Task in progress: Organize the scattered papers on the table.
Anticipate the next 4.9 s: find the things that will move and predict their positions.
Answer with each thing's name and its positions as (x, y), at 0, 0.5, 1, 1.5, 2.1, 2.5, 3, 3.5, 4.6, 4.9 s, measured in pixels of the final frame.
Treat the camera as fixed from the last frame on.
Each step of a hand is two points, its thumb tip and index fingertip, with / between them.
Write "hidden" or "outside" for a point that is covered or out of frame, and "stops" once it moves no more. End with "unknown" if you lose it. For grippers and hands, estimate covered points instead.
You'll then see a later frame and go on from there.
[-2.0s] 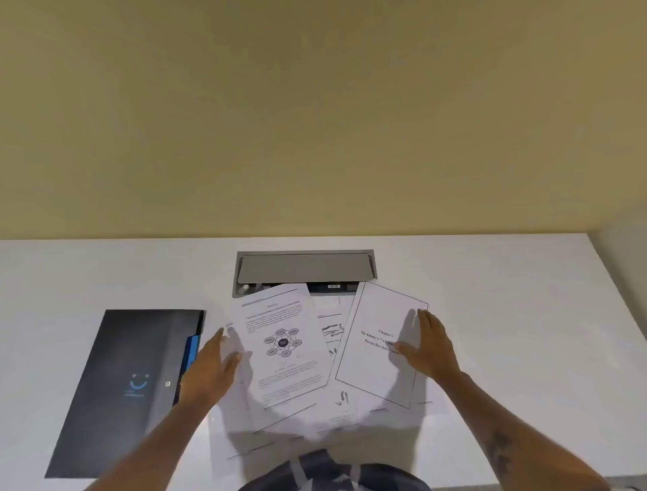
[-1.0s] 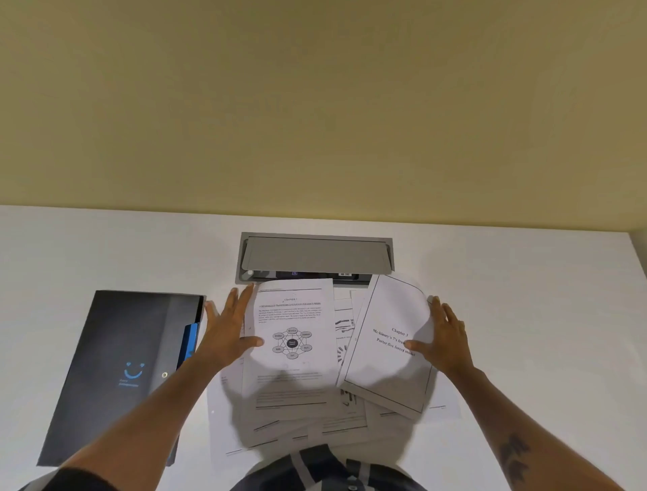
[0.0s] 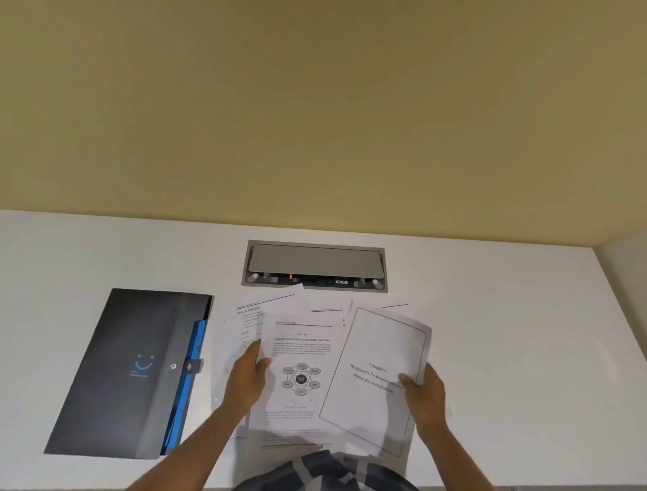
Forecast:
Chapter 3 title sheet: (375, 378) (319, 395) (304, 403) (282, 419) (297, 424) (309, 420) (326, 428) (309, 431) (285, 433) (285, 422)
sheet with printed table: hidden (397, 365) (397, 365) (398, 364) (402, 375) (408, 388) hidden hidden hidden hidden
sheet with three pictures: hidden hidden hidden (359, 377) (359, 377) (359, 377) (359, 377) (359, 377) (362, 369) (398, 362)
left hand: (270, 358)/(268, 341) (268, 372)/(267, 361) (269, 387)/(260, 372) (242, 417)/(239, 413) (257, 428)/(251, 418) (269, 420)/(263, 407) (285, 421)/(284, 411) (265, 432)/(263, 422) (239, 445)/(237, 437) (240, 434)/(239, 423)
right hand: (404, 377)/(409, 366) (342, 384)/(351, 361) (341, 368)/(351, 348) (403, 362)/(409, 302) (411, 382)/(434, 343) (431, 381)/(431, 385) (378, 403)/(365, 395) (350, 387)/(341, 398) (388, 362)/(396, 337) (429, 349)/(429, 351)

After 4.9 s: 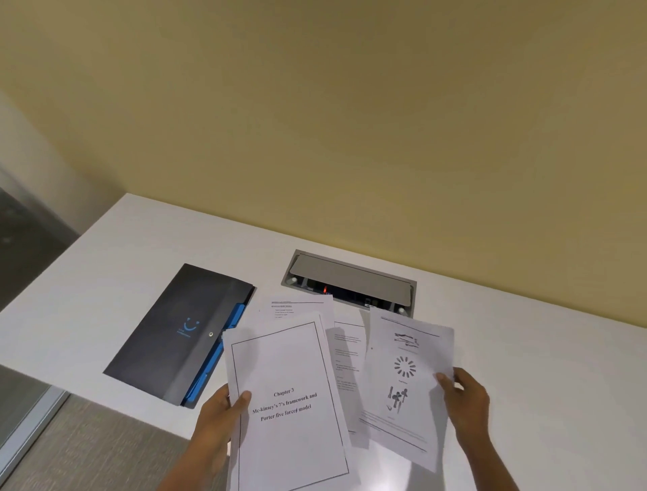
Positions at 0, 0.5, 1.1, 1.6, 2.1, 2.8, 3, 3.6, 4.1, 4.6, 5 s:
Chapter 3 title sheet: (287, 405) (293, 402) (274, 408) (253, 408) (260, 403) (267, 386) (272, 387) (271, 413) (244, 425) (238, 432) (242, 428)
sheet with three pictures: (404, 382) (362, 397) hidden hidden hidden hidden hidden hidden hidden hidden hidden
sheet with text paragraphs: (348, 366) (348, 366) (348, 366) (347, 373) (353, 372) (398, 361) (362, 378) hidden hidden hidden hidden
sheet with headings and bullet lists: (293, 311) (293, 311) (293, 311) (293, 311) (293, 311) (293, 311) (293, 311) (293, 311) (292, 343) (297, 347) (296, 354)
left hand: (248, 396)/(249, 389) (256, 387)/(259, 379) (235, 399)/(237, 391) (214, 402)/(215, 389) (221, 395)/(224, 382) (230, 380)/(237, 368) (237, 380)/(243, 369) (237, 394)/(237, 393) (205, 425)/(209, 412) (204, 426)/(201, 417) (204, 426)/(204, 411)
right hand: (439, 379)/(439, 380) (372, 368)/(368, 375) (324, 345)/(320, 355) (347, 371)/(369, 321) (362, 372)/(377, 349) (436, 345)/(433, 344) (381, 357)/(375, 347) (310, 389)/(300, 377) (315, 336)/(328, 298) (315, 330)/(324, 295) (325, 334)/(332, 302)

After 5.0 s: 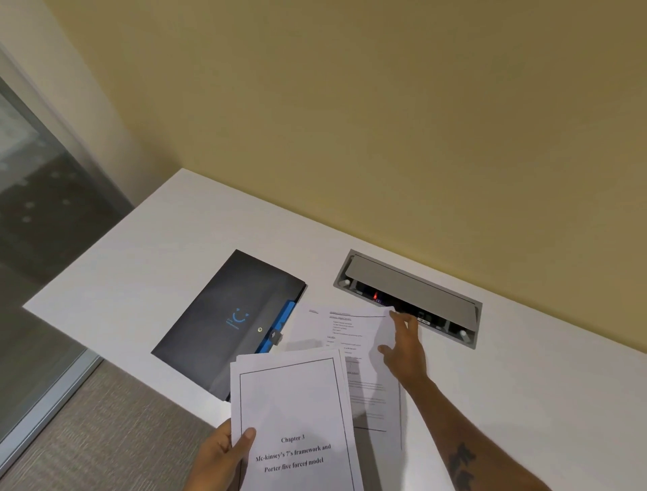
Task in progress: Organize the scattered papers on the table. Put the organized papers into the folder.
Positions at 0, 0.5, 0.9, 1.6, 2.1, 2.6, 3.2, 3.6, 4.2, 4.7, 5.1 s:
Chapter 3 title sheet: (294, 443) (303, 426) (320, 425) (285, 430) (272, 430) (295, 414) (351, 424) (371, 418) (390, 408) (390, 397) (386, 389)
sheet with headings and bullet lists: (354, 370) (390, 406) (399, 433) hidden hidden hidden hidden hidden hidden hidden hidden
sheet with paw prints: hidden hidden (333, 330) (332, 348) (327, 360) (364, 383) hidden hidden hidden hidden hidden
left hand: (255, 433)/(255, 417) (265, 410)/(266, 396) (278, 405)/(282, 394) (246, 424)/(255, 411) (235, 428)/(238, 413) (257, 403)/(256, 386) (310, 392)/(304, 384) (331, 386)/(330, 373) (349, 402)/(343, 378) (348, 397)/(343, 373) (342, 389)/(343, 368)
right hand: (381, 349)/(392, 315) (413, 364)/(424, 340) (381, 400)/(380, 372) (340, 351)/(369, 320) (337, 371)/(363, 326) (388, 378)/(385, 376) (400, 407)/(390, 393) (430, 388)/(416, 389) (420, 431)/(437, 413) (413, 426)/(427, 406) (411, 419)/(422, 402)

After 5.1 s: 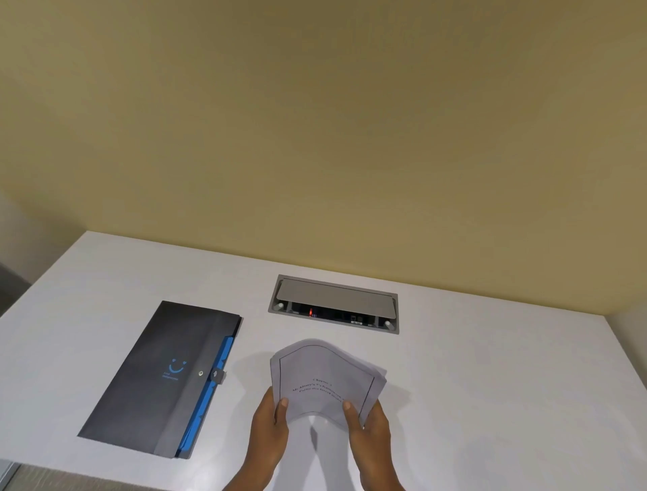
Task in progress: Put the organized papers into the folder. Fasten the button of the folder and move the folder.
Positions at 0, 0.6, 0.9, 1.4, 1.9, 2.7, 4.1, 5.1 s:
black folder with blue tabs: (168, 373) (168, 373) (168, 373) (161, 366) (200, 362) (275, 377) (300, 384) (290, 396)
Chapter 3 title sheet: (323, 386) (328, 402) (335, 409) (332, 409) (347, 364) (326, 373) (317, 382) hidden
left hand: (286, 399)/(284, 380) (227, 411)/(228, 402) (201, 422)/(182, 400) (185, 415)/(182, 373) (207, 393)/(202, 348) (283, 399)/(278, 360) (313, 392)/(307, 371) (304, 431)/(298, 385)
right hand: (348, 405)/(354, 387) (350, 417)/(349, 407) (358, 425)/(358, 417) (354, 427)/(352, 415) (371, 384)/(373, 371) (348, 377)/(349, 367) (314, 384)/(318, 378) (343, 401)/(340, 400)

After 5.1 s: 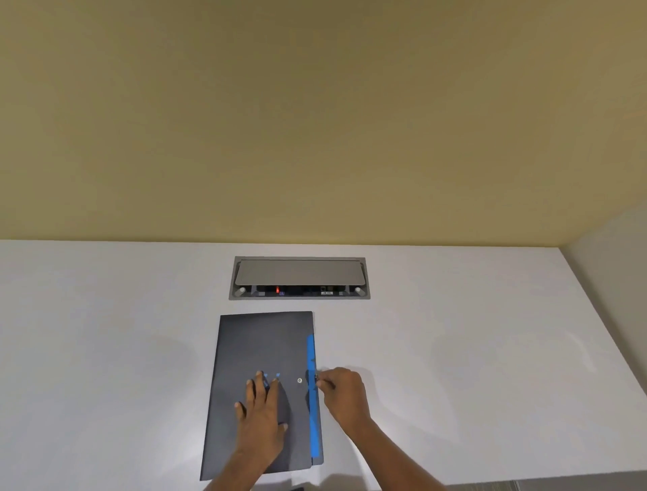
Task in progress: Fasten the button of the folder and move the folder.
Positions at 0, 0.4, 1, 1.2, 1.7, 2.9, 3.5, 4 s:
black folder with blue tabs: (264, 389) (263, 387) (265, 386) (265, 386) (264, 386) (167, 314) (174, 293) (176, 295)
left hand: (285, 417)/(272, 372) (282, 421)/(271, 374) (282, 421)/(271, 376) (283, 419)/(269, 374) (209, 437)/(196, 410) (112, 339)/(120, 348) (123, 308)/(128, 320) (137, 329)/(124, 330)
right hand: (321, 381)/(318, 380) (302, 379)/(303, 377) (300, 374)/(302, 373) (300, 373)/(301, 371) (307, 401)/(319, 391) (202, 334)/(212, 320) (201, 317)/(219, 300) (238, 328)/(249, 313)

